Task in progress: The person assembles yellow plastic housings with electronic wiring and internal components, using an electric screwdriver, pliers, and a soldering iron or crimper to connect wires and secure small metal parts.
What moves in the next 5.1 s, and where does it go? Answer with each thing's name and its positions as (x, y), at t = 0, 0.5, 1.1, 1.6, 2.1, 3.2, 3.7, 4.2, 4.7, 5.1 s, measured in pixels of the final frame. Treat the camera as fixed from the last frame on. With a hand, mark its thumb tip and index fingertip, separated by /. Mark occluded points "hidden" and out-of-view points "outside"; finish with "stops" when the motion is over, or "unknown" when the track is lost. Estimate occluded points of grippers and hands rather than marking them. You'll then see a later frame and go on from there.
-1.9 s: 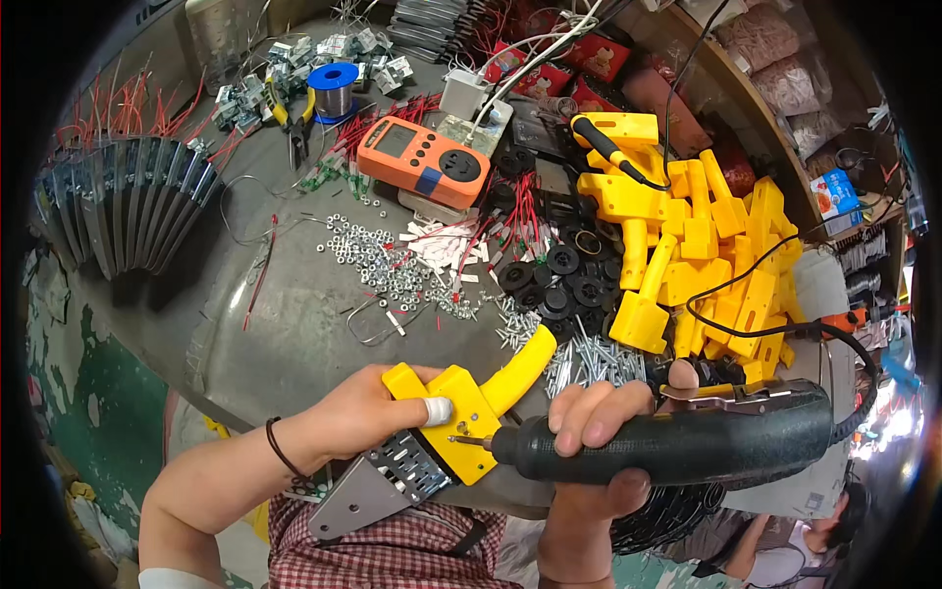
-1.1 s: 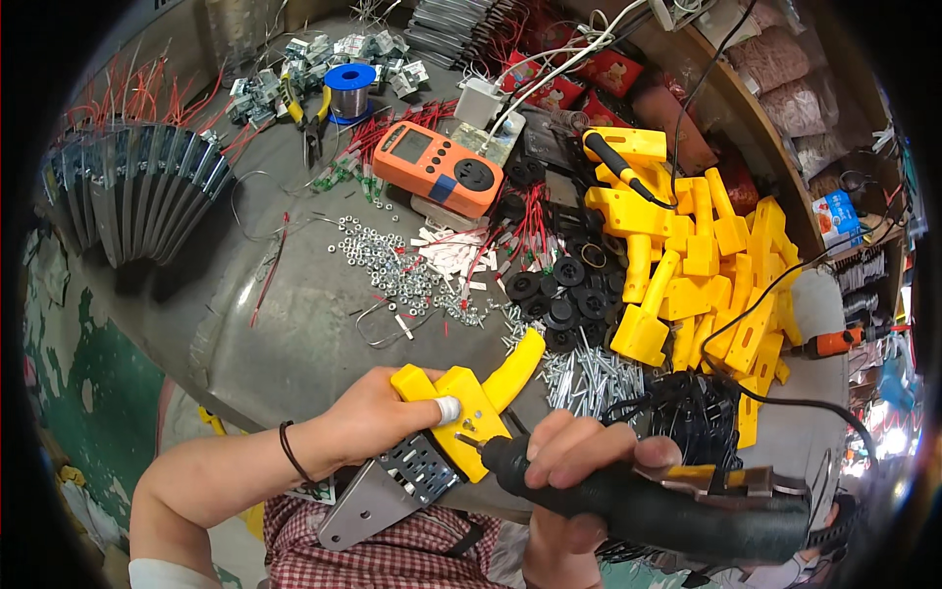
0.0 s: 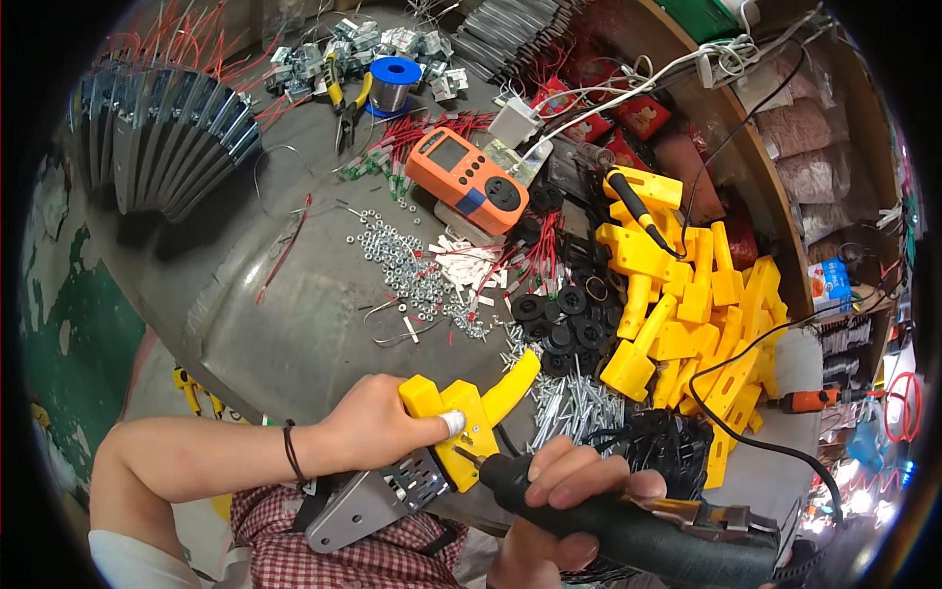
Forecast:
yellow housing with metal heating plate: (442, 439) (450, 435) (449, 443) (445, 439) (488, 461) (458, 450) (428, 427) (418, 423) (425, 453) (426, 458)
dark green electric screwdriver: (633, 526) (632, 530) (498, 534) (546, 543) (754, 465) (725, 473) stops
left hand: (459, 423)/(433, 421) (454, 431)/(446, 411) (430, 461)/(430, 435) (434, 453)/(432, 435) (435, 491)/(493, 456) (449, 470)/(487, 454) (429, 488)/(459, 466) (443, 489)/(471, 466) (405, 414)/(440, 400) (415, 454)/(446, 441)
right hand: (578, 562)/(654, 458) (621, 560)/(669, 479) outside/(617, 586) outside/(612, 543) (740, 465)/(768, 465) (523, 496)/(540, 483) (524, 484)/(530, 474) (514, 477)/(524, 461) (447, 449)/(457, 431) (455, 441)/(471, 422)

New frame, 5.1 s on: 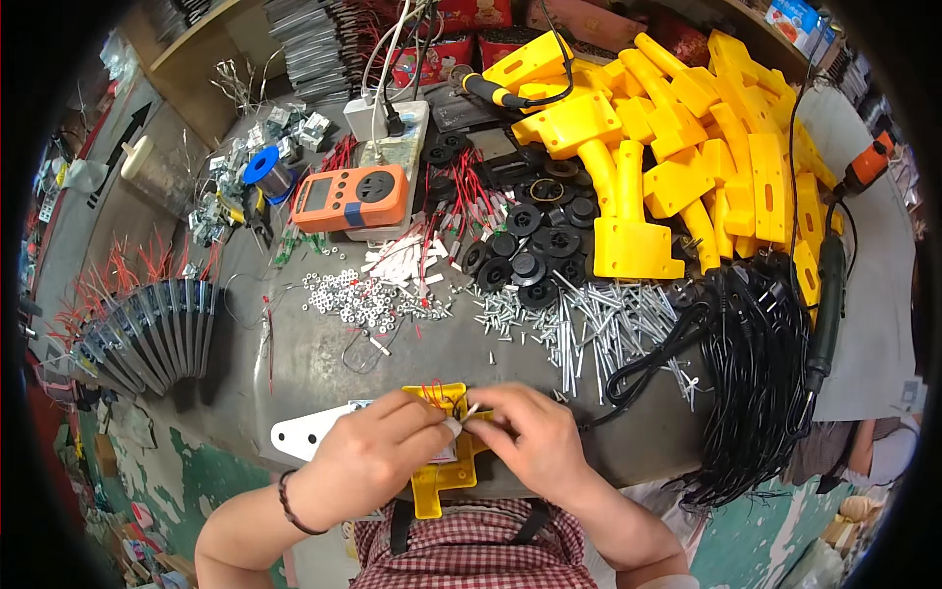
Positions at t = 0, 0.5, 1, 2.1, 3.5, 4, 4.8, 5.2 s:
yellow housing with metal heating plate: (442, 454) (437, 444) (442, 453) (431, 416) (426, 428) (417, 426) (385, 471) (399, 463)
yellow plastic housing cover: (633, 240) (633, 240) (633, 240) (633, 240) (668, 373) (562, 477) (446, 453) (462, 446)
left hand: (426, 455)/(445, 431) (400, 415)/(420, 381) (427, 415)/(449, 394) (457, 506)/(490, 446) (464, 487)/(491, 443) (466, 486)/(484, 441) (431, 461)/(433, 378) (440, 454)/(441, 384)
right hand: (475, 424)/(478, 400) (472, 428)/(476, 407) (487, 462)/(469, 441) (510, 424)/(512, 387) (624, 409)/(604, 349) (543, 469)/(538, 423) (518, 463)/(505, 429) (529, 448)/(522, 411)

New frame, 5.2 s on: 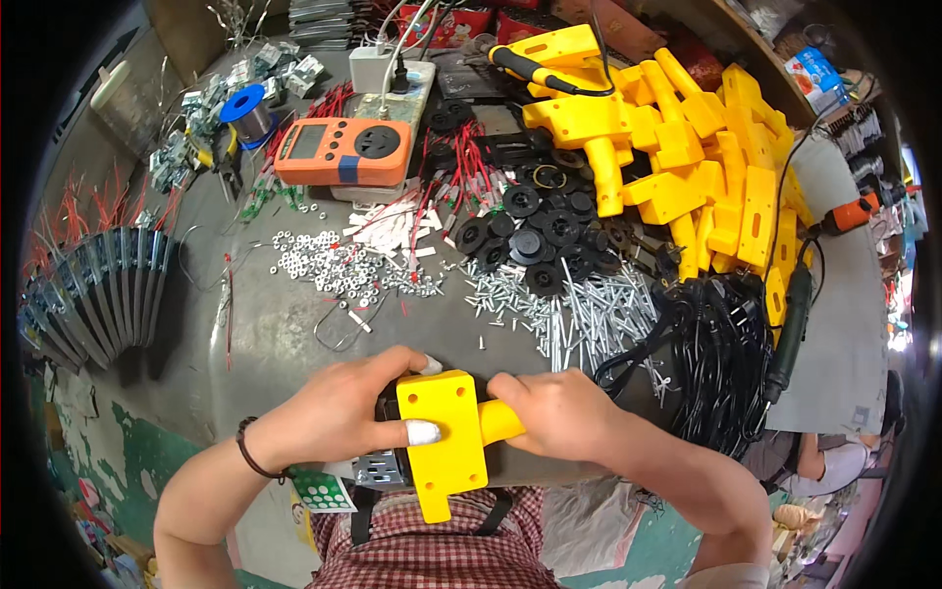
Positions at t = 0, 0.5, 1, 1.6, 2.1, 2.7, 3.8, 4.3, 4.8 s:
left hand: (427, 444)/(425, 367) (439, 378)/(436, 348) (462, 313)/(471, 295) (412, 394)/(429, 375) (412, 393)/(430, 374) (401, 405)/(432, 373) (472, 312)/(481, 298) (471, 351)/(485, 330) (555, 410)/(571, 397)
right hand: (508, 436)/(504, 399) (506, 342)/(498, 328) (508, 342)/(503, 325) (484, 388)/(484, 373) (444, 482)/(436, 467) (455, 496)/(435, 474) (496, 489)/(479, 472) (532, 344)/(529, 334) (558, 442)/(566, 426)

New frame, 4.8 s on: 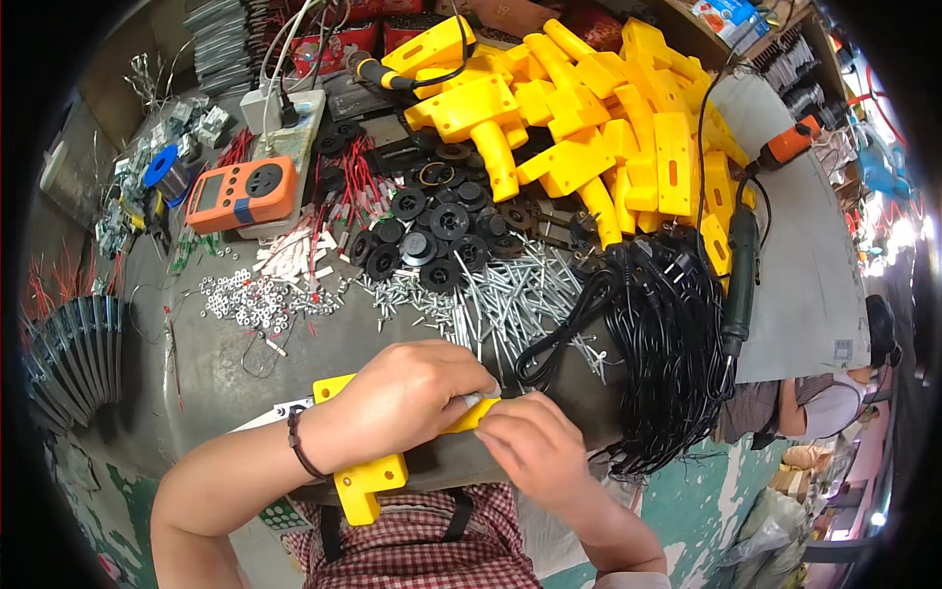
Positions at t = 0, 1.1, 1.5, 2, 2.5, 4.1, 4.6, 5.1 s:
yellow housing with metal heating plate: (306, 412) (306, 412) (306, 412) (306, 412) (315, 468) hidden hidden hidden
dark green electric screwdriver: (739, 280) (739, 280) (739, 280) (739, 280) (739, 280) (733, 260) (762, 323) (706, 359)
yellow plastic housing cover: (375, 464) (375, 464) (375, 464) (375, 464) (363, 448) (416, 397) (440, 394) (427, 403)
long silver screw: hidden (524, 282) (557, 308) (414, 462) (403, 458) hidden hidden hidden
long silver screw: hidden (493, 278) (461, 315) (419, 363) (409, 380) hidden hidden hidden
left hand: (473, 405)/(485, 390) (451, 313)/(470, 301) (341, 309)/(363, 288) (381, 383)/(388, 356) (357, 391)/(404, 357) (384, 422)/(403, 361) (394, 429)/(398, 369) (395, 413)/(398, 365)
right hand: (486, 438)/(487, 421) (521, 292)/(530, 276) (525, 331)/(534, 312) (444, 488)/(447, 472) (445, 477)/(436, 452) (702, 284)/(744, 261) (721, 322)/(729, 292) (629, 390)/(655, 308)

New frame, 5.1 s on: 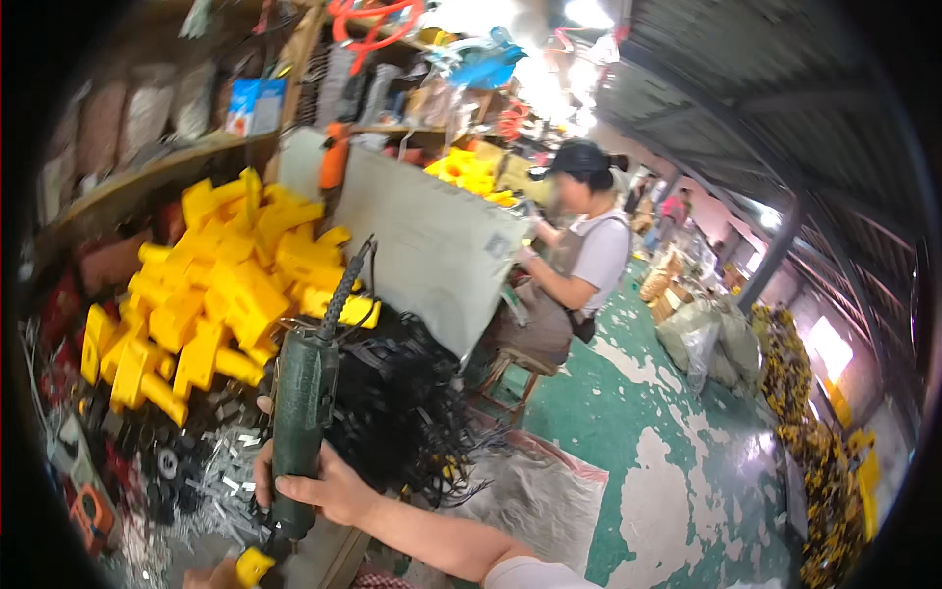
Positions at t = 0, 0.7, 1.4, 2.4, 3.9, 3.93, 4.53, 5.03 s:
dark green electric screwdriver: (300, 427) (265, 510) (257, 565) (259, 527) outside outside outside hidden
yellow plastic housing cover: (253, 567) outside outside outside outside outside outside outside
left hand: (252, 585)/(230, 556) (293, 578)/(269, 549) (297, 581)/(270, 545) (299, 584)/(282, 556) (271, 573)/(240, 535) (263, 583)/(230, 544) outside/(234, 563) outside/(232, 559)
right hand: (278, 485)/(266, 420) (281, 560)/(272, 536) outside/(250, 524) (287, 554)/(270, 542) outside outside outside outside

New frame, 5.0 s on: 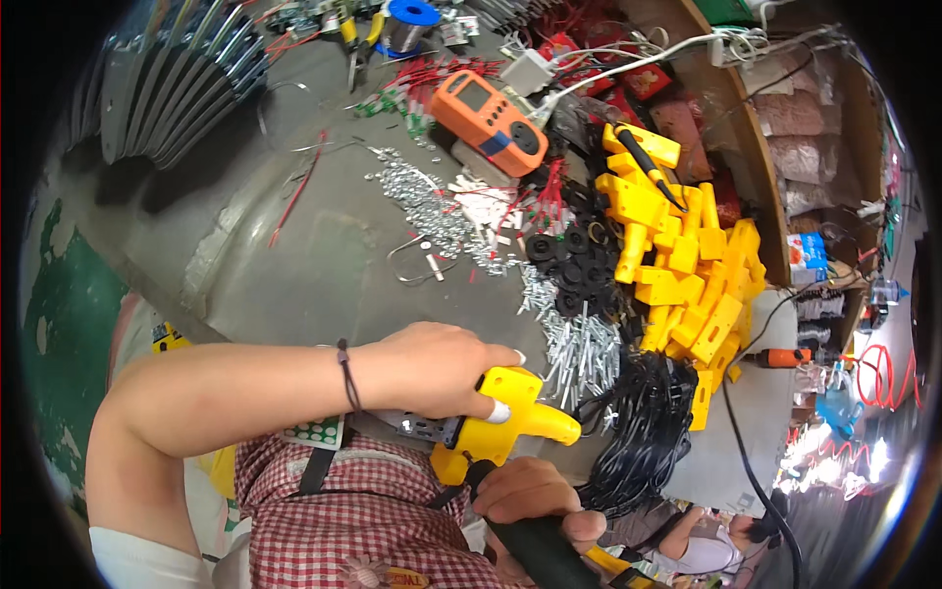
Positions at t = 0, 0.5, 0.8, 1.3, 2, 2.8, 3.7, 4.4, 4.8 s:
yellow housing with metal heating plate: (427, 427) (425, 431) (418, 430) (412, 424) (388, 405) (365, 394) (332, 351) hidden hidden
dark green electric screwdriver: (537, 542) (663, 452) (660, 449) (690, 428) (639, 425) (611, 424) (593, 413) (600, 408) (594, 404)
yellow plastic housing cover: (495, 420) (482, 434) (478, 431) (496, 415) (494, 414) (483, 415) (486, 393) stops
left hand: (499, 418)/(513, 362) (483, 416)/(504, 366) (481, 417)/(498, 368) (490, 415)/(497, 362) (450, 419)/(493, 356) (442, 412)/(485, 355) (313, 167)/(325, 158) (372, 300)/(368, 280) (390, 308)/(387, 299)
right hand: (488, 564)/(569, 517) (563, 458)/(634, 369) (530, 452)/(616, 346) (586, 429)/(664, 345) (691, 435)/(682, 393) (652, 425)/(640, 400) (626, 408)/(615, 386) (623, 399)/(614, 374) (616, 397)/(608, 370)

